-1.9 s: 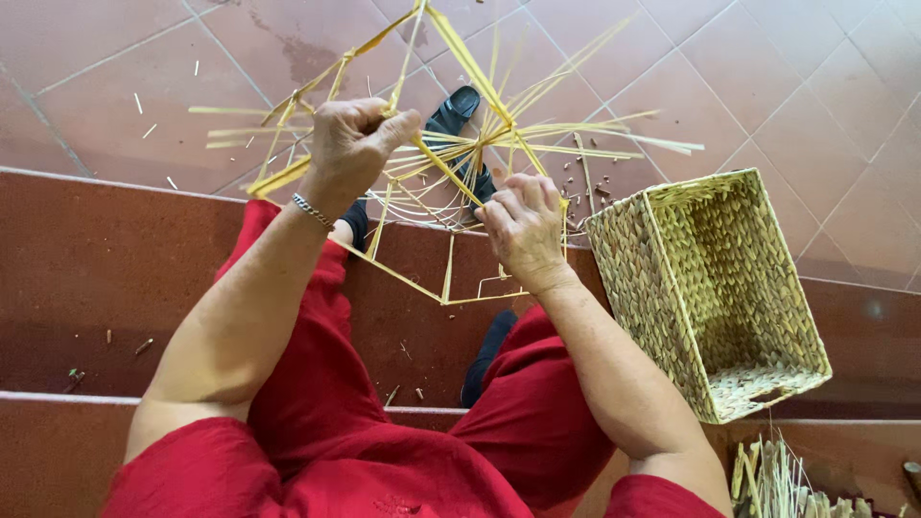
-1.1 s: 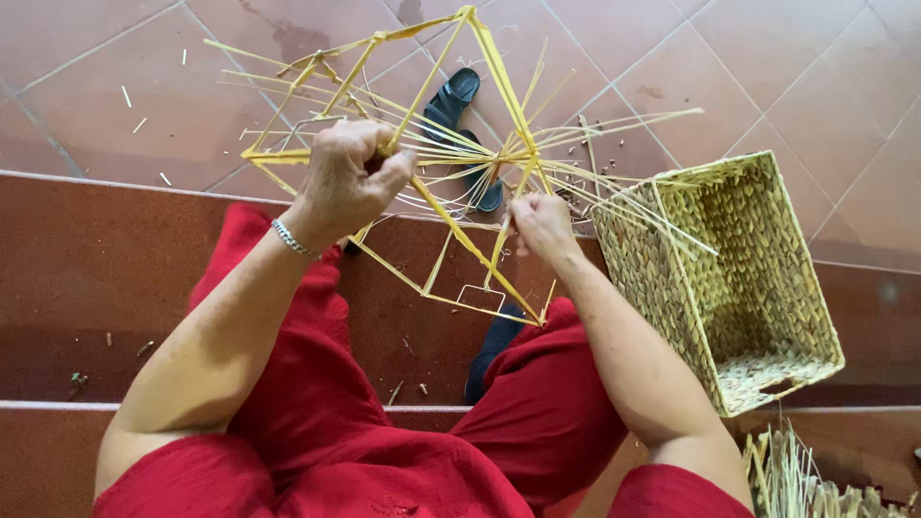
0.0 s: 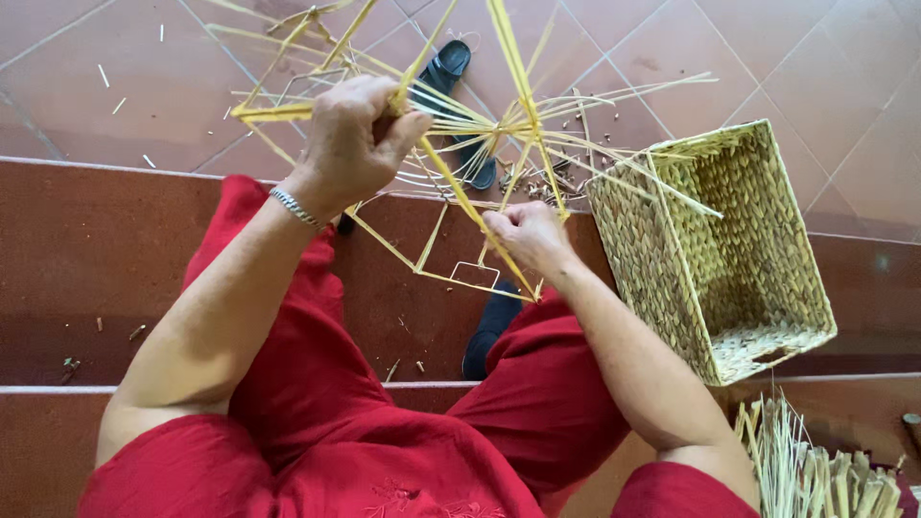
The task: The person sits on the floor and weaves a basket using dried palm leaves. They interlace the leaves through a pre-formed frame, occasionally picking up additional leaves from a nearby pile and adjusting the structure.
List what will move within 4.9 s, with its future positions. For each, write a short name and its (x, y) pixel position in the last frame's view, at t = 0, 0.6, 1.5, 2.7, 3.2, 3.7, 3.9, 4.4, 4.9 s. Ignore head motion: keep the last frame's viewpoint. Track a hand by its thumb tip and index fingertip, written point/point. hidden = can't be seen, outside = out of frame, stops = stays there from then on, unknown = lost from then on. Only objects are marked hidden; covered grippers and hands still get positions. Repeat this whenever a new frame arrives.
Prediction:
yellow wire basket frame with attached palm strips: (424, 137) (433, 126) (495, 122) (512, 121) (502, 125) (529, 129) (534, 124) (528, 125) (520, 135)
left hand: (422, 117)/(393, 127) (500, 111)/(486, 103) (410, 140)/(403, 140) (452, 173)/(452, 166) (463, 142)/(457, 148) (250, 70)/(241, 55) (294, 92)/(292, 68) (397, 113)/(405, 124) (384, 109)/(386, 131)
right hand: (485, 218)/(491, 235) (482, 153)/(480, 133) (631, 103)/(610, 135) (545, 137)/(534, 134) (524, 155)/(512, 151) (558, 147)/(552, 142) (578, 144)/(571, 140) (565, 157)/(561, 151) (552, 183)/(547, 177)

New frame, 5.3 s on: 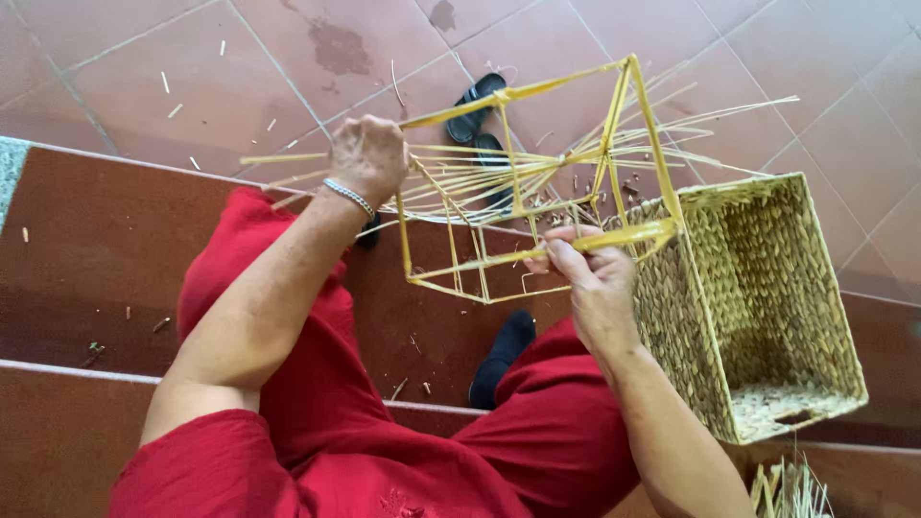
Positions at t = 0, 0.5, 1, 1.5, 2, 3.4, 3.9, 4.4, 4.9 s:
yellow wire basket frame with attached palm strips: (525, 180) (578, 177) (605, 164) (487, 100) (499, 171) (526, 240) (532, 244) stops
left hand: (403, 147)/(383, 153) (443, 192)/(461, 209) (507, 154)/(519, 186) (622, 236)/(600, 226) (581, 319)/(577, 302) (544, 310)/(540, 307) (544, 307)/(551, 301) (553, 328)/(571, 318) (581, 345)/(602, 341)
right hand: (558, 243)/(551, 238) (613, 192)/(607, 187) (679, 144)/(672, 143) (677, 217)/(653, 223) (601, 266)/(592, 263) (569, 335)/(578, 323) (514, 346)/(543, 323) (565, 334)/(564, 327) (607, 357)/(614, 359)

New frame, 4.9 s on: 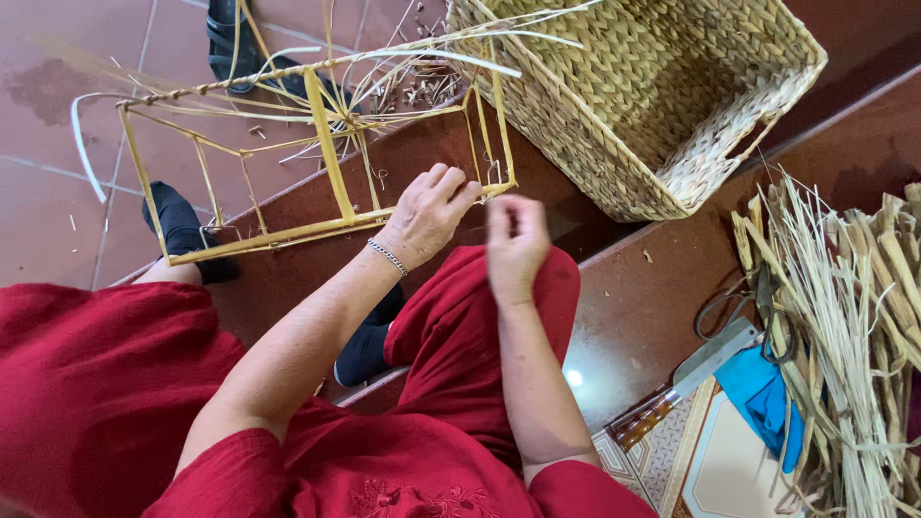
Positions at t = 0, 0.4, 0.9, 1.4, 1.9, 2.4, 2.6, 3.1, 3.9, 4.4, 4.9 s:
yellow wire basket frame with attached palm strips: (324, 148) (323, 156) (321, 151) (333, 138) (335, 127) (340, 126) (337, 122) (338, 128) (342, 124) (337, 123) (322, 127)
left hand: (462, 206)/(476, 187) (471, 199)/(470, 202) (473, 208)/(479, 192) (481, 187)/(480, 187) (441, 178)/(444, 160) (354, 113)/(347, 118) (345, 99)/(357, 104) (336, 84)/(331, 87) (359, 169)/(342, 144) (365, 176)/(339, 152) (349, 202)/(341, 196)
right hand: (495, 198)/(501, 195) (495, 190)/(502, 175) (488, 190)/(489, 183) (494, 182)/(491, 174) (495, 164)/(490, 168) (492, 169)/(484, 176) (489, 168)/(481, 176) (493, 168)/(485, 176) (491, 164)/(485, 169) (467, 173)/(475, 198) (364, 194)/(362, 186)

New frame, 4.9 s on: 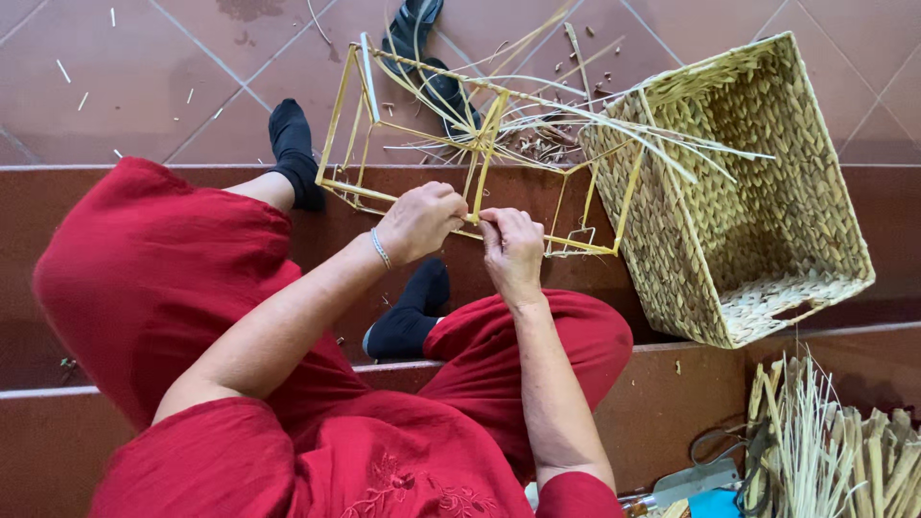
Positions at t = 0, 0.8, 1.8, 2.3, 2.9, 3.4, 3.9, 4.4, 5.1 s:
yellow wire basket frame with attached palm strips: (478, 155) (481, 152) (484, 156) (485, 155) (440, 106) (518, 129) (510, 142) (475, 152) (450, 180)
left hand: (462, 222)/(459, 214) (463, 225)/(474, 217) (341, 138)/(354, 146) (343, 137)/(353, 146) (329, 57)/(318, 6) (379, 139)/(378, 89) (377, 147)/(386, 153) (326, 90)/(330, 65) (334, 99)/(338, 105)
right hand: (480, 223)/(482, 216) (481, 221)/(480, 211) (479, 215)/(486, 232) (475, 212)/(481, 222) (567, 191)/(558, 195) (598, 207)/(586, 216) (581, 207)/(572, 204) (555, 212)/(563, 203) (541, 218)/(538, 204)

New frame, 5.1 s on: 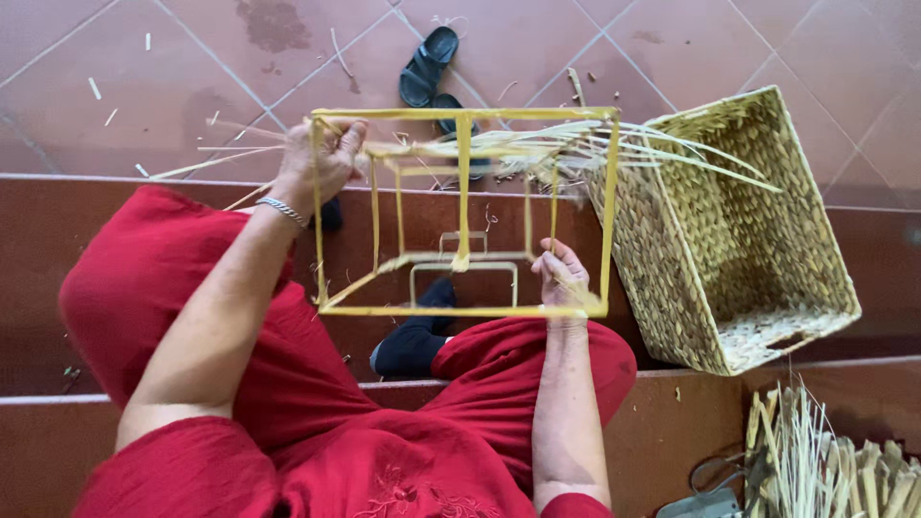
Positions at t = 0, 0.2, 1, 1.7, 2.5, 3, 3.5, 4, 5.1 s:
yellow wire basket frame with attached palm strips: (463, 209) (465, 205) (438, 149) (409, 195) (458, 164) (464, 188) (467, 174) (475, 145) (510, 206)
left hand: (362, 131)/(363, 136) (345, 99)/(353, 82) (260, 93)/(247, 95) (211, 45)/(212, 68) (326, 39)/(313, 25) (351, 157)/(341, 127) (337, 164)/(344, 171) (287, 113)/(300, 133) (319, 166)/(321, 186)
right hand: (546, 247)/(544, 234) (572, 248)/(573, 237) (519, 264)/(519, 259) (607, 229)/(595, 208) (609, 226)/(599, 218) (594, 226)/(584, 227) (574, 236)/(573, 223) (601, 233)/(604, 209) (587, 350)/(619, 322)

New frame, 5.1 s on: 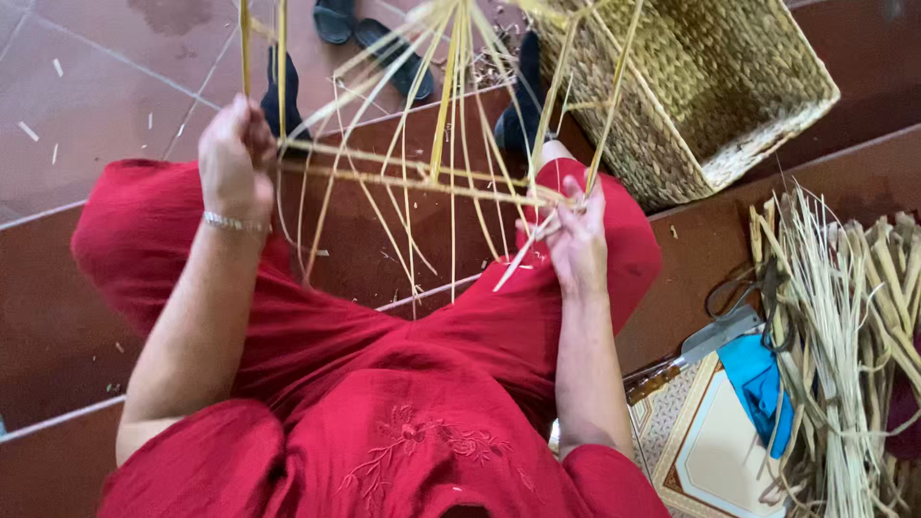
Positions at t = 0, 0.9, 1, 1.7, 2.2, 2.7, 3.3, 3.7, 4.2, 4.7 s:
yellow wire basket frame with attached palm strips: (439, 79) (468, 123) (468, 123) (469, 128) (467, 131) (474, 95) (481, 105) (480, 117) (479, 113) (482, 107)
left hand: (238, 102)/(248, 121) (282, 134)/(297, 141) (281, 126)/(296, 130) (291, 83)/(303, 92) (289, 83)/(302, 94) (297, 96)/(297, 83) (399, 204)/(398, 186) (412, 230)/(412, 233) (425, 236)/(427, 229) (419, 231)/(410, 228)
right hand: (564, 204)/(590, 169) (567, 255)/(567, 247) (544, 256)/(543, 247) (537, 279)/(534, 291) (530, 292)/(527, 301) (451, 260)/(457, 246) (451, 264)/(440, 260) (455, 253)/(451, 247) (442, 252)/(441, 253) (432, 256)/(432, 255)

